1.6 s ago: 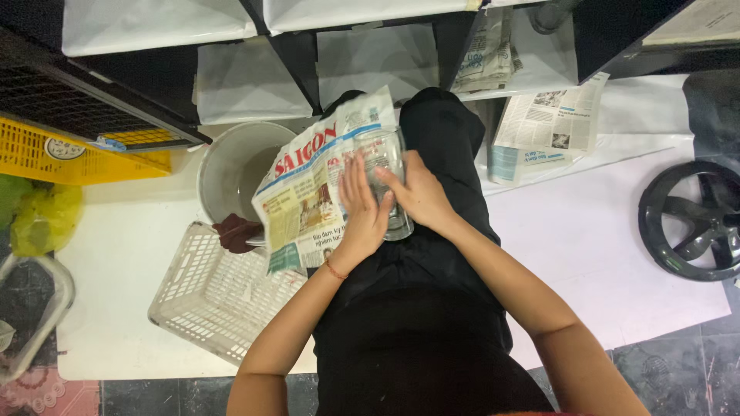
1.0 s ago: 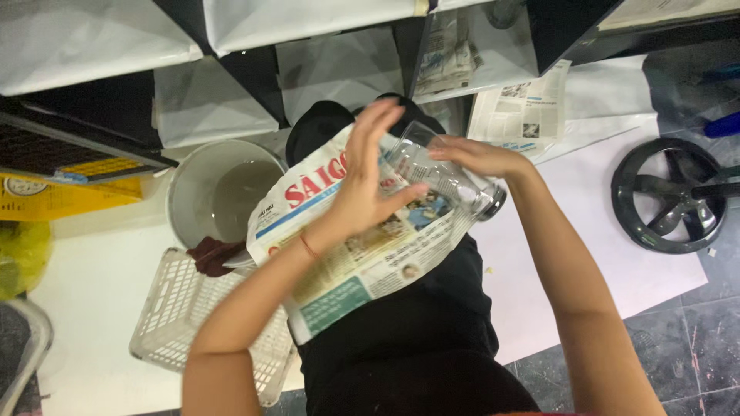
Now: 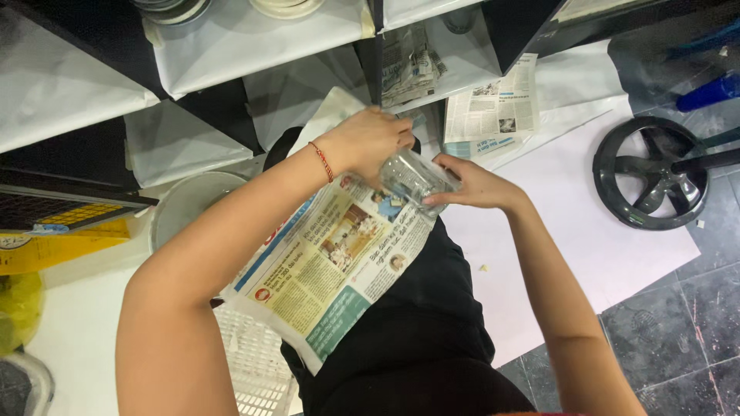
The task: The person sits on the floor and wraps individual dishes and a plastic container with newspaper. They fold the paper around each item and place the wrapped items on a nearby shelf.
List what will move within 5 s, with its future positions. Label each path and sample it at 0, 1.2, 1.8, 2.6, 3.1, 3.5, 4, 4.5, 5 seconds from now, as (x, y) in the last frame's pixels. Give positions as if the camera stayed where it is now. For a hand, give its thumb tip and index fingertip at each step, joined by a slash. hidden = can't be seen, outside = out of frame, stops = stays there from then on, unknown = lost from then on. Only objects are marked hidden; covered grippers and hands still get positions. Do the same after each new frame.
clear plastic container: (416, 180) (406, 185) (419, 187) (413, 201) hidden hidden hidden hidden hidden
large newspaper sheet with red SAIGON masthead: (330, 254) (335, 240) (337, 236) (340, 232) (327, 240) (344, 221) (351, 224) (366, 195) (358, 171)
left hand: (373, 193)/(399, 148) (364, 191)/(396, 156) (397, 192)/(402, 157) (368, 205)/(409, 184) (379, 220)/(365, 206) (353, 220)/(376, 180) (362, 233)/(388, 192) (381, 205)/(395, 158) (373, 177)/(414, 155)
right hand: (428, 206)/(430, 178) (399, 208)/(431, 176) (413, 216)/(440, 183) (435, 221)/(433, 191) (392, 221)/(401, 185) (379, 233)/(388, 195) (400, 240)/(411, 202) (416, 203)/(429, 170) (418, 209)/(437, 167)

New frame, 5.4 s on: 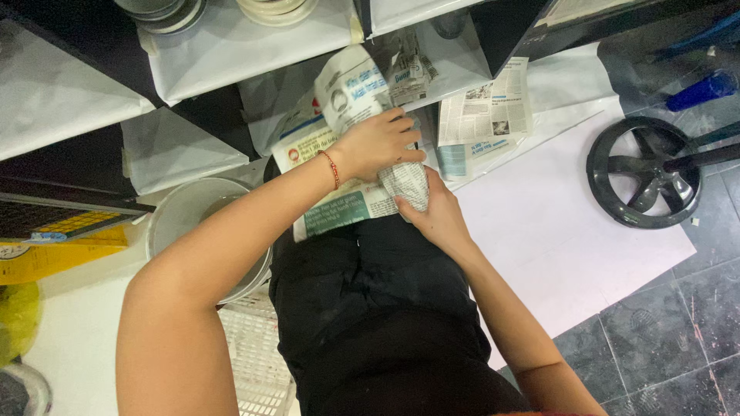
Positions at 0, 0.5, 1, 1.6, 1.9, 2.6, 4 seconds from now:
large newspaper sheet with red SAIGON masthead: (361, 162) (363, 224) (345, 197) (340, 177) (365, 161) (365, 154) (279, 163)
left hand: (377, 173)/(416, 159) (378, 222)/(408, 172) (374, 215)/(408, 182) (376, 193)/(403, 172) (358, 196)/(312, 142) (364, 189)/(366, 191) (373, 249)/(364, 205)
right hand: (395, 199)/(419, 166) (423, 222)/(417, 183) (400, 232)/(415, 188) (385, 230)/(407, 197) (397, 225)/(426, 193) (395, 224)/(421, 189) (390, 279)/(416, 199)

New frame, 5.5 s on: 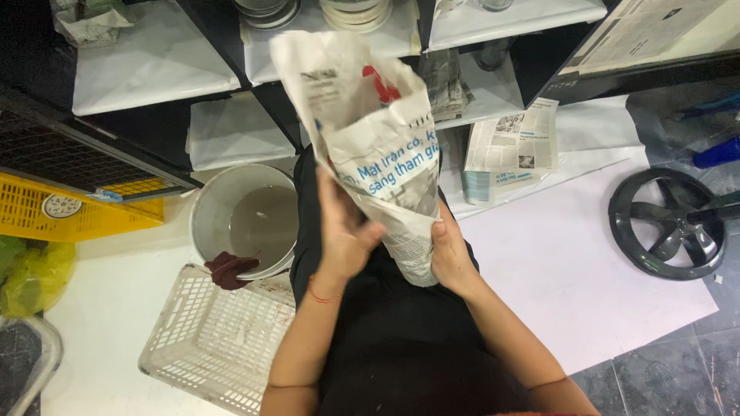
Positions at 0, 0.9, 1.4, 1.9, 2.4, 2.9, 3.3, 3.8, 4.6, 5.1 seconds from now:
large newspaper sheet with red SAIGON masthead: (382, 168) (411, 213) (420, 243) (417, 248) (397, 227) (196, 110) (133, 36) (232, 127) (263, 125) (278, 124)
left hand: (388, 225)/(346, 160) (394, 191)/(375, 142) (386, 218)/(391, 203) (388, 223)/(392, 216) (360, 200)/(357, 153) (220, 112)/(182, 95) (168, 32)/(106, 30) (256, 127)/(220, 128) (280, 107)/(273, 104) (272, 105)/(260, 96)
right hand: (442, 224)/(418, 185) (452, 234)/(414, 209) (461, 231)/(413, 222) (445, 238)/(415, 221) (417, 226)/(402, 192) (270, 170)/(282, 141) (277, 169)/(283, 144) (271, 178)/(265, 130) (280, 161)/(284, 118) (272, 140)/(282, 100)

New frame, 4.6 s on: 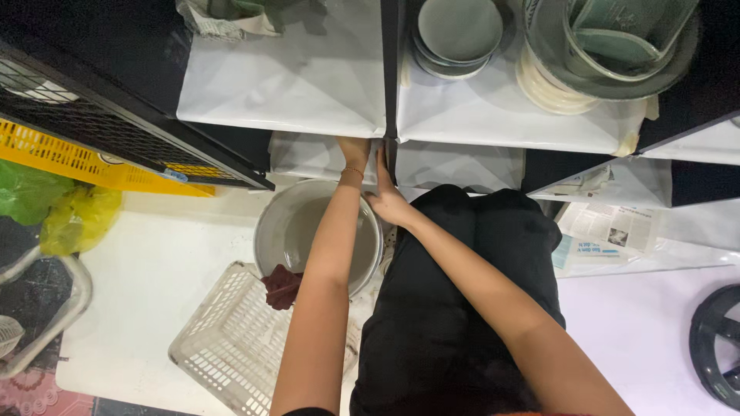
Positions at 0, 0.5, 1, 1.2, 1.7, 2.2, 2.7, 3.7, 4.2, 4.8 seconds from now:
large newspaper sheet with red SAIGON masthead: (354, 147) (366, 142) (364, 114) (363, 115) (378, 99) hidden hidden hidden hidden hidden
small newspaper sheet with blue headlines: (578, 183) (578, 183) (578, 183) (578, 183) (578, 183) (578, 183) (586, 185) (683, 236) (518, 287) (532, 269)
left hand: (371, 118)/(364, 112) (368, 122)/(356, 106) (329, 114)/(344, 98) (331, 122)/(346, 103) (316, 148)/(343, 119) (454, 264)/(454, 216) (560, 194)/(574, 191) (625, 277)/(620, 252) (473, 283)/(456, 268) (497, 242)/(493, 246)
right hand: (364, 194)/(382, 147) (357, 160)/(383, 121) (363, 128)/(380, 101) (364, 129)/(379, 100) (375, 117)/(374, 104) (458, 260)/(463, 213) (608, 219)/(609, 204) (735, 344)/outside (536, 348)/(532, 316) (700, 264)/(717, 244)

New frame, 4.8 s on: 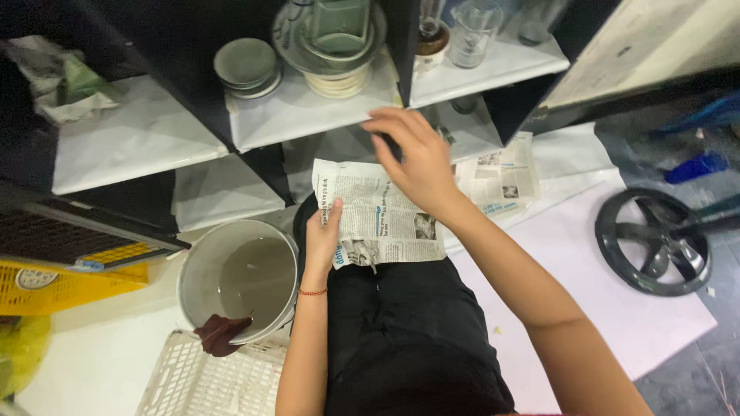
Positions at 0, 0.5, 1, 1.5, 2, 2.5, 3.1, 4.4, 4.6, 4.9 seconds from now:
small newspaper sheet with blue headlines: (376, 214) (319, 199) (309, 205) (340, 214) (373, 234) (360, 240) (371, 236) (374, 240) (393, 239) (410, 236)
small pale ceramic dish: (245, 62) (252, 51) (260, 72) (364, 215) (390, 242) (381, 239) hidden hidden hidden hidden
left hand: (338, 202)/(347, 209) (279, 191)/(296, 179) (273, 197)/(291, 181) (332, 220)/(358, 201) (351, 232)/(389, 213) (352, 241)/(384, 216) (356, 238)/(386, 213) (353, 240)/(365, 202) (386, 240)/(378, 214) (392, 240)/(386, 223)
right hand: (377, 142)/(371, 126) (267, 74)/(266, 67) (275, 103)/(266, 88) (364, 247)/(358, 230) (444, 230)/(415, 215) (405, 258)/(400, 230) (390, 282)/(389, 244) (421, 259)/(431, 270) (434, 247)/(436, 257) (440, 236)/(448, 244)

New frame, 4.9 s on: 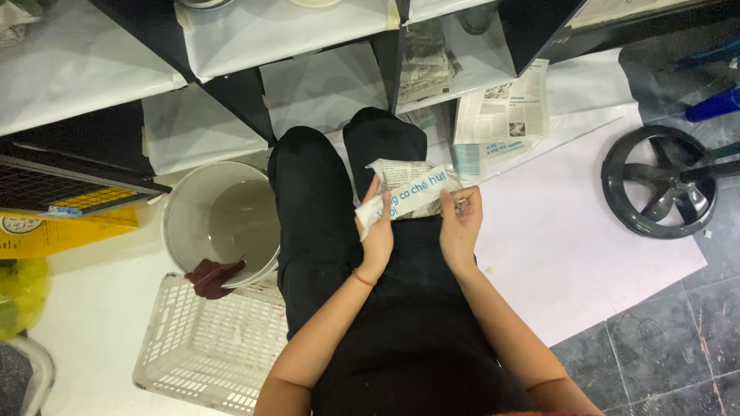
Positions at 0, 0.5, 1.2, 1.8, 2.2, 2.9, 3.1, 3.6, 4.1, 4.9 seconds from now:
small newspaper sheet with blue headlines: (410, 193) (412, 189) (403, 187) (394, 199) (391, 197) (368, 194) (359, 194) (228, 157) outside outside
left hand: (391, 197)/(385, 177) (423, 200)/(395, 161) (401, 195)/(379, 152) (384, 189)/(381, 173) (382, 191)/(381, 168) (355, 192)/(345, 180) (349, 192)/(341, 177) (213, 162)/(185, 127) (53, 41)/outside (41, 44)/outside
right hand: (444, 192)/(453, 201) (429, 196)/(433, 172) (424, 204)/(456, 159) (430, 197)/(444, 168) (416, 209)/(413, 181) (392, 219)/(391, 193) (385, 198)/(372, 188) (224, 144)/(225, 143) (126, 1)/(140, 4) outside

